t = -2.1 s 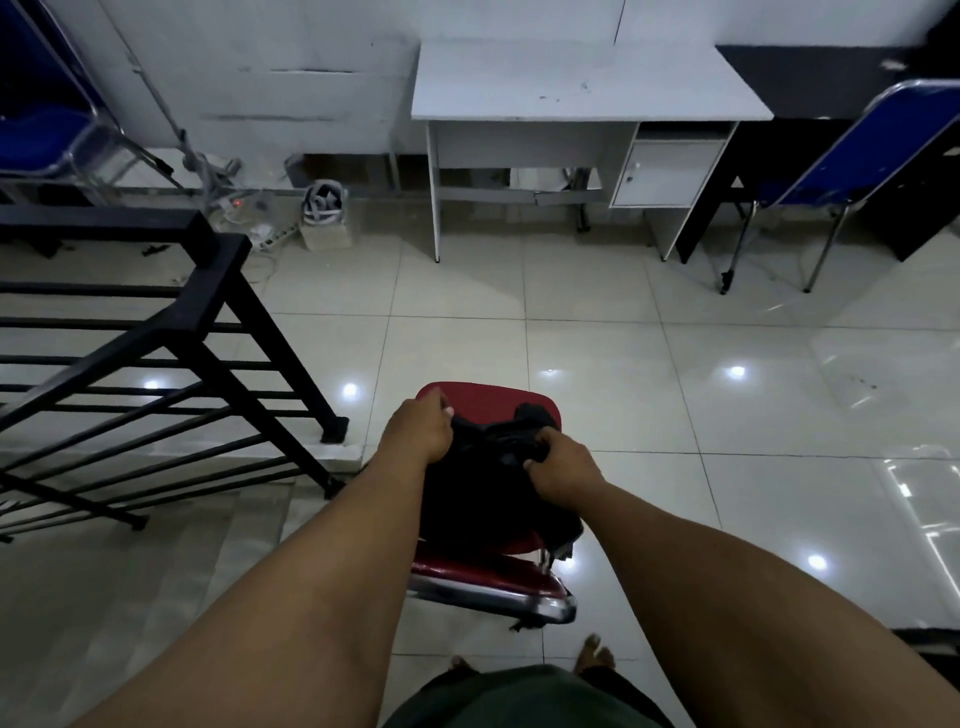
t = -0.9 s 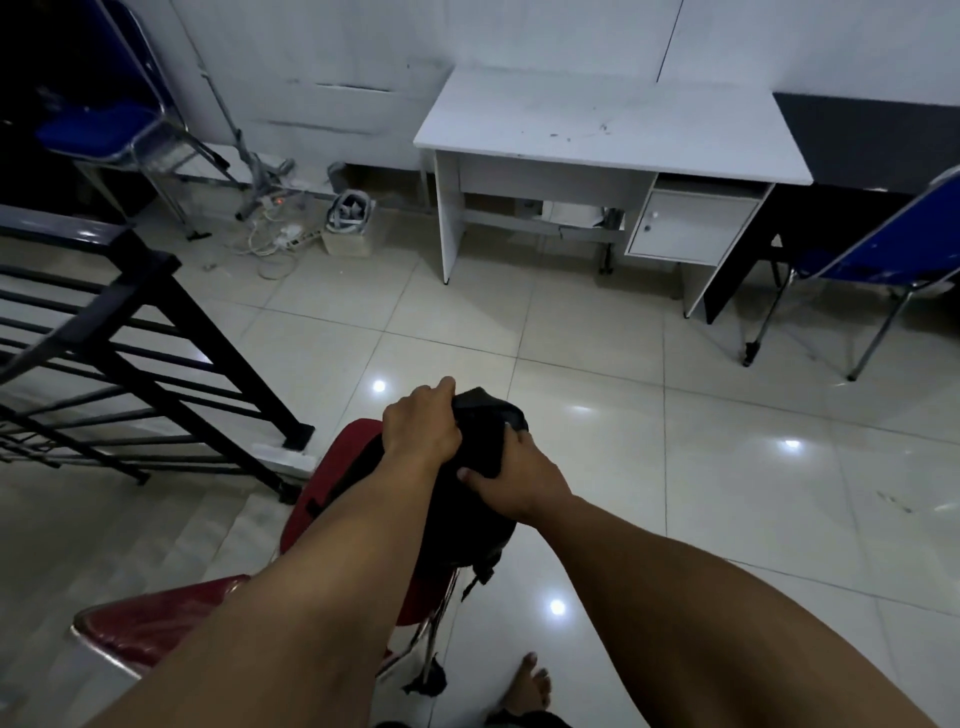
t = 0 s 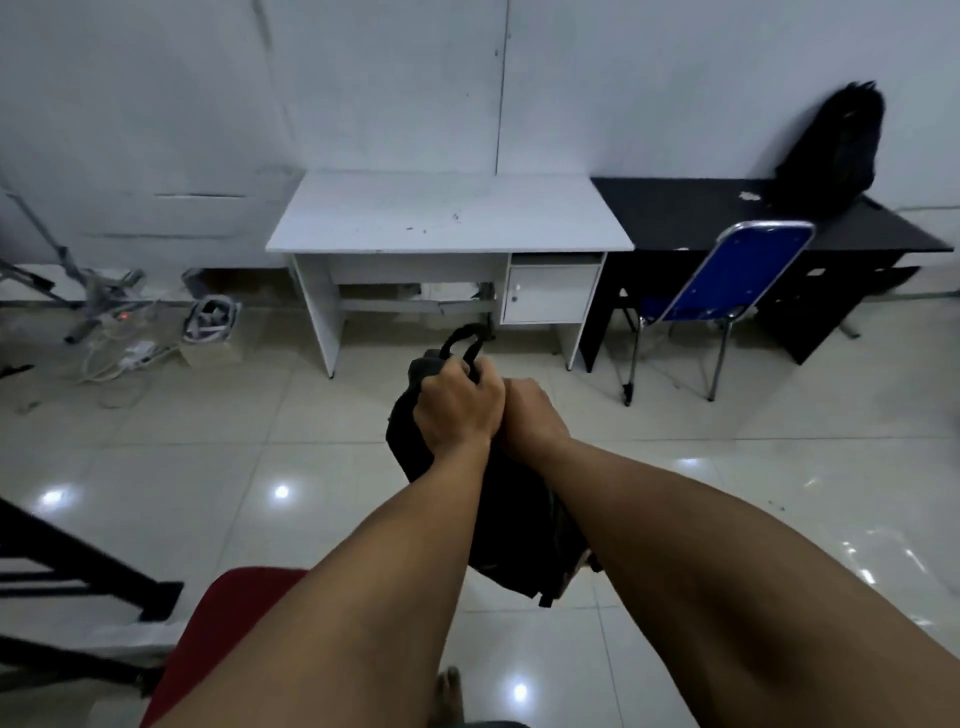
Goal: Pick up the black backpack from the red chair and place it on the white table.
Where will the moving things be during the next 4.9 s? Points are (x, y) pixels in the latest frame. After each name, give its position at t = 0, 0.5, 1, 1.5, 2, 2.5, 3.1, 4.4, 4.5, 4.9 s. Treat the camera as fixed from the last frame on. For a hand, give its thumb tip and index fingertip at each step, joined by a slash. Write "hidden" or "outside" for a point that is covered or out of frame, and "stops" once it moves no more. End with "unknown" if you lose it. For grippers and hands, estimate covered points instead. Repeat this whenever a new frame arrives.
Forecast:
black backpack with white logo: (495, 488) (520, 416) (571, 359) (593, 274) (590, 227) (579, 184) (585, 156) (568, 152) stops
left hand: (476, 358)/(478, 385) (490, 319)/(477, 291) (576, 249)/(563, 246) (602, 167)/(590, 167) (598, 119)/(581, 122) (587, 79)/(578, 78) (591, 60)/(586, 59) (573, 58)/(565, 58) (572, 57)/(563, 58) (565, 61)/(556, 64)
right hand: (487, 412)/(487, 414) (550, 333)/(534, 324) (621, 272)/(604, 265) (647, 190)/(633, 178) (635, 144)/(626, 127) (625, 104)/(619, 87) (625, 81)/(620, 65) (594, 77)/(591, 67) (592, 76)/(590, 67) (585, 80)/(582, 72)

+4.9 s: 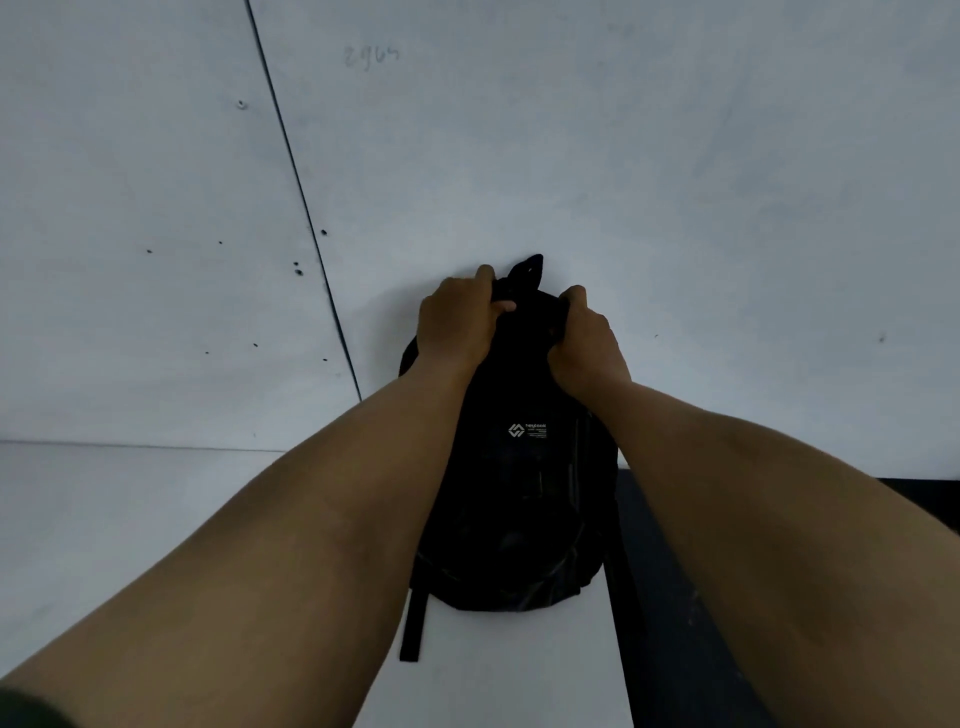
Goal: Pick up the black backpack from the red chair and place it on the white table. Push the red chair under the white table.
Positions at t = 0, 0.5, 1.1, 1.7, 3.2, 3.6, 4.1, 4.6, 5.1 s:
black backpack with white logo: (513, 453) (514, 451) (515, 447) (500, 428) stops
left hand: (507, 291)/(483, 292) (512, 300)/(479, 283) (509, 334)/(494, 320) (483, 534)/(484, 536) outside outside unknown
right hand: (569, 345)/(562, 319) (556, 339)/(565, 302) (539, 369)/(554, 328) (493, 538)/(496, 525) outside outside unknown

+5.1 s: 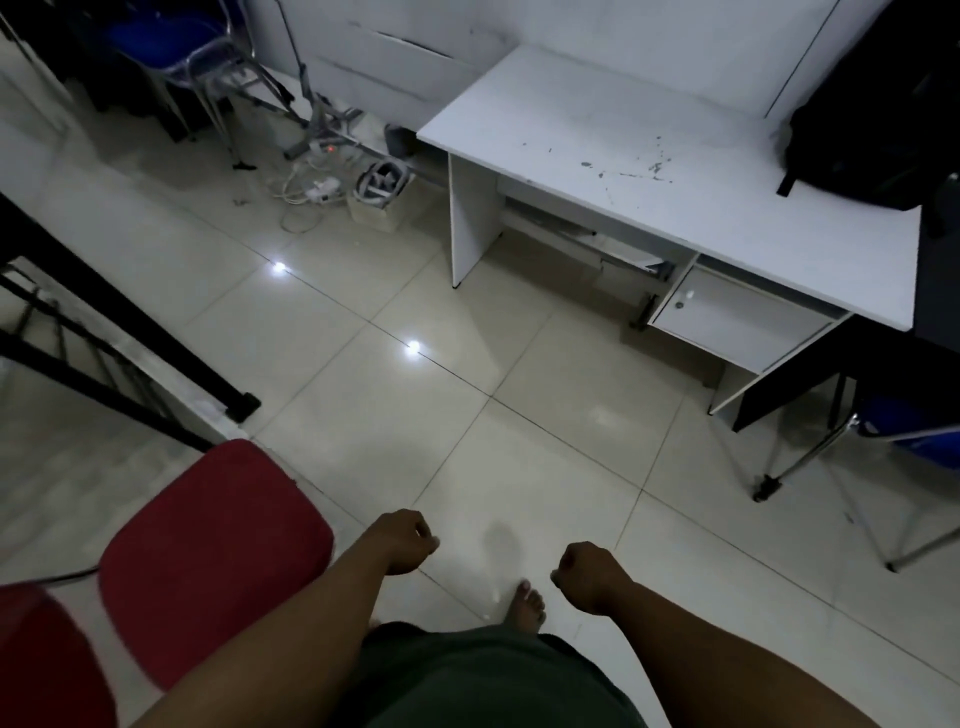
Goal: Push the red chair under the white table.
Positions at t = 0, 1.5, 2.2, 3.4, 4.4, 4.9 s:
red chair with chrome frame: (195, 578) (195, 578) (195, 578) (203, 567) (244, 550) (278, 527)
left hand: (439, 536)/(426, 535) outside outside outside outside outside
right hand: (558, 569)/(567, 574) outside outside outside outside outside

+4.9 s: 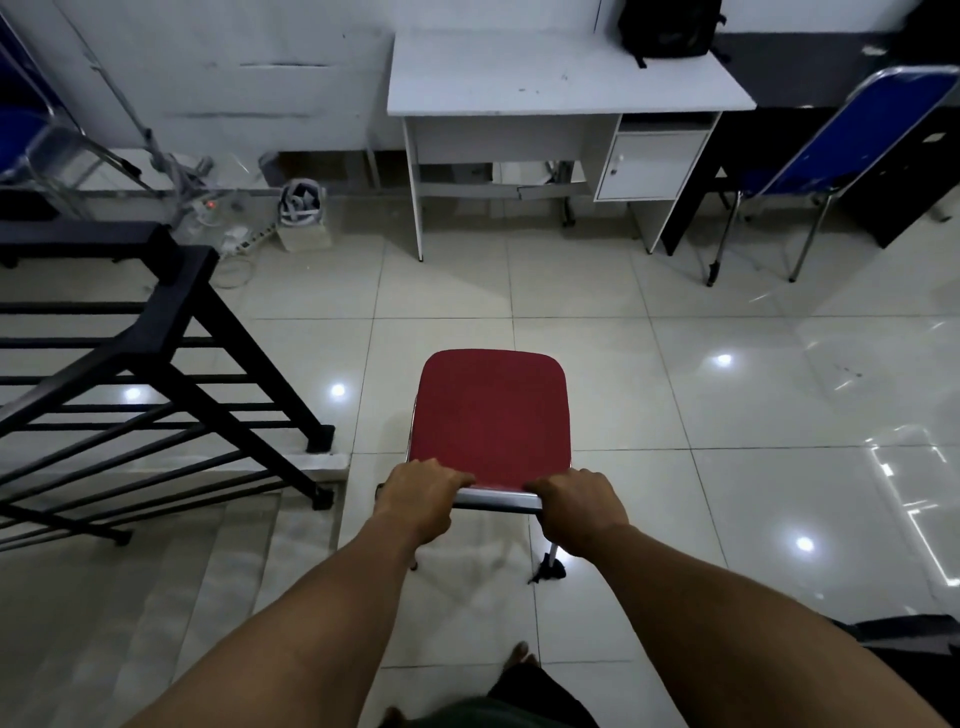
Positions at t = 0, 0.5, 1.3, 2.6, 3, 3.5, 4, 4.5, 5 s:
red chair with chrome frame: (490, 435) (501, 400) (501, 332) (517, 239) (518, 219) (511, 193) (505, 170) (505, 159) (510, 155)
left hand: (439, 498)/(476, 469) (470, 446)/(499, 420) (464, 341)/(491, 324) (498, 216)/(515, 205) (500, 189)/(516, 182) (495, 158)/(510, 154) (490, 129)/(505, 125) (498, 106)/(511, 102) (501, 92)/(511, 87)
right hand: (545, 502)/(526, 493) (574, 443)/(551, 436) (547, 341)/(528, 331) (557, 213)/(547, 212) (552, 188)/(547, 190) (544, 156)/(540, 158) (536, 128)/(533, 130) (541, 110)/(534, 108) (542, 94)/(533, 92)

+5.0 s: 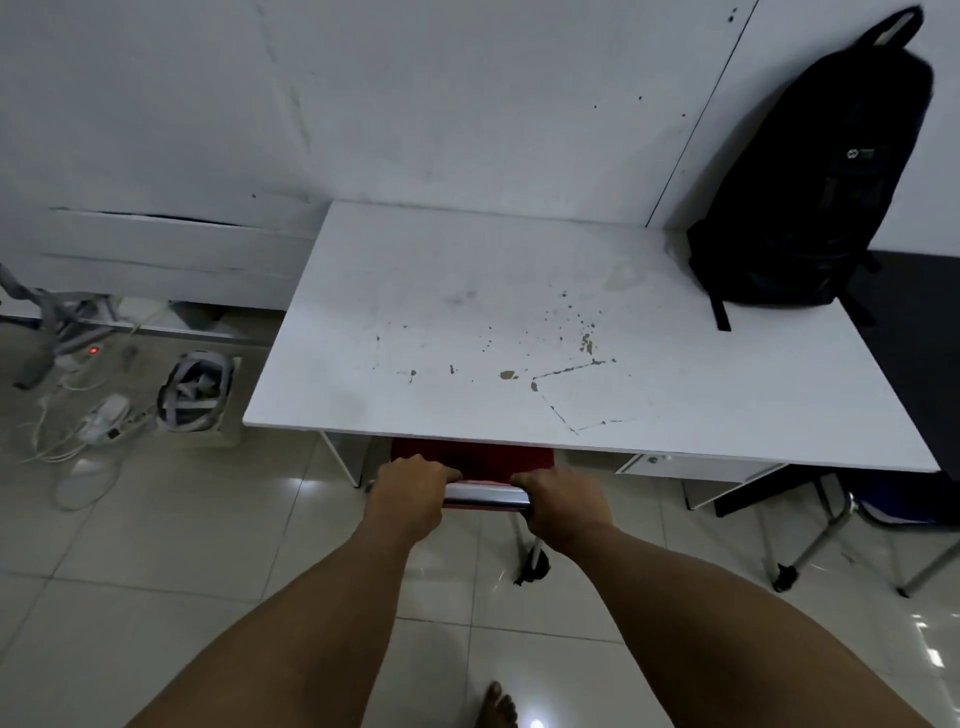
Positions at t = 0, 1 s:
left hand: (436, 494)/(464, 465) (422, 456)/(456, 436)
right hand: (525, 501)/(509, 477) (515, 471)/(499, 449)

